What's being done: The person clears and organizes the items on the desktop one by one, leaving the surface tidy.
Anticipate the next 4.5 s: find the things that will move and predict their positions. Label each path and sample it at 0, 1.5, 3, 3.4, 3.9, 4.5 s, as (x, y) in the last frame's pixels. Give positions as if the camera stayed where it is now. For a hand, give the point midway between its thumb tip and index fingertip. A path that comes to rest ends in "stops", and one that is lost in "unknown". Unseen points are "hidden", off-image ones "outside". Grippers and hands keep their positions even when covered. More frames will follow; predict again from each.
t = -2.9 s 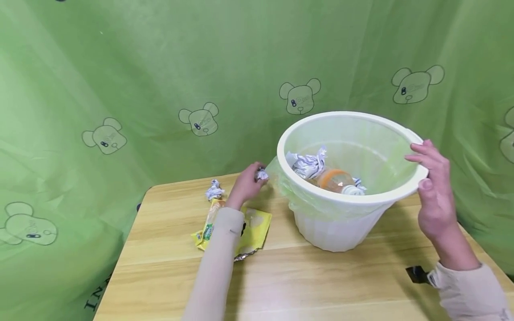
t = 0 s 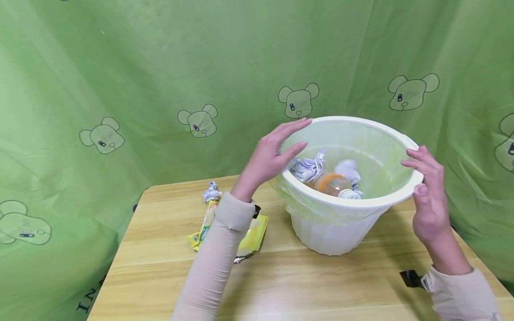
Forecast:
crumpled white paper ball: (212, 193) (214, 189) (209, 184) (212, 178) (215, 171) (222, 159)
left hand: (320, 133) (233, 173) (227, 182) (229, 177) (231, 170) (237, 159)

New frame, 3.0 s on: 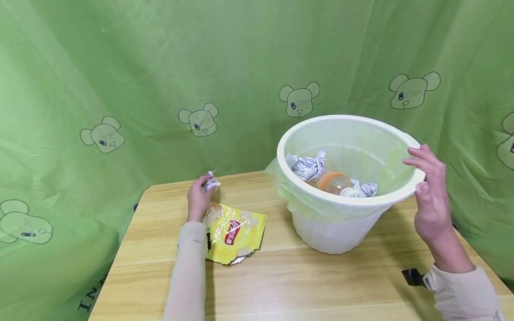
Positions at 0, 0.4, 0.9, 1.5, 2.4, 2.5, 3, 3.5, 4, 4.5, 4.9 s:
crumpled white paper ball: (210, 183) (213, 178) (216, 170) (223, 158) (237, 148) (239, 147) (242, 142) (248, 139) (253, 137) (263, 133) (273, 132)
left hand: (228, 181) (230, 176) (232, 169) (238, 159) (252, 150) (253, 150) (256, 145) (261, 143) (266, 142) (276, 140) (285, 139)

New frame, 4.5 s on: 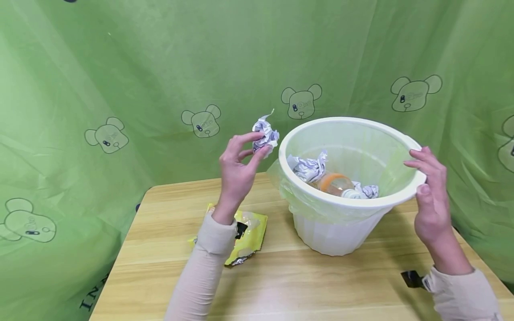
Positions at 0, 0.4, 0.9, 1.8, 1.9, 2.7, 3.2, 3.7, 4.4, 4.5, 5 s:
crumpled white paper ball: (265, 135) (275, 133) (292, 132) (307, 134) (312, 137) (348, 173) stops
left hand: (277, 141) (287, 140) (303, 140) (319, 142) (323, 144) (344, 149) (328, 148) (280, 149) (244, 176) (241, 181) (227, 201)

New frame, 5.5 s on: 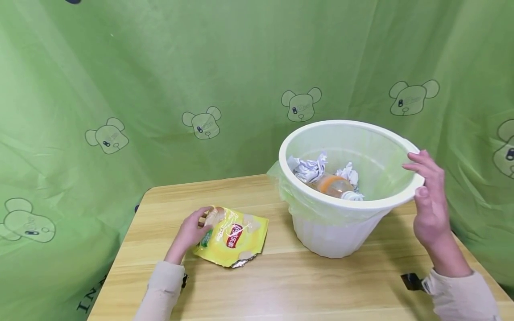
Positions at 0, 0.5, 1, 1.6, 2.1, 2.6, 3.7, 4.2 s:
yellow Lay's chip bag: (230, 236) (230, 234) (229, 228) (223, 209) (219, 192) (224, 178) (262, 144) (291, 139)
left hand: (226, 215) (223, 215) (222, 210) (211, 194) (205, 183) (208, 172) (236, 148) (261, 140)

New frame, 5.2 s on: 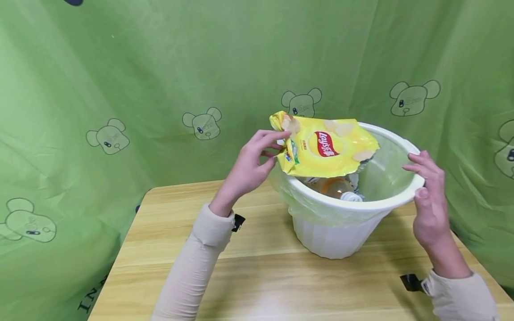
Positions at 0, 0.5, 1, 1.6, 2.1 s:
yellow Lay's chip bag: (322, 145) (326, 142) (329, 145) (338, 162) (345, 166)
left hand: (295, 147) (306, 156) (308, 149) (318, 150) (327, 146)

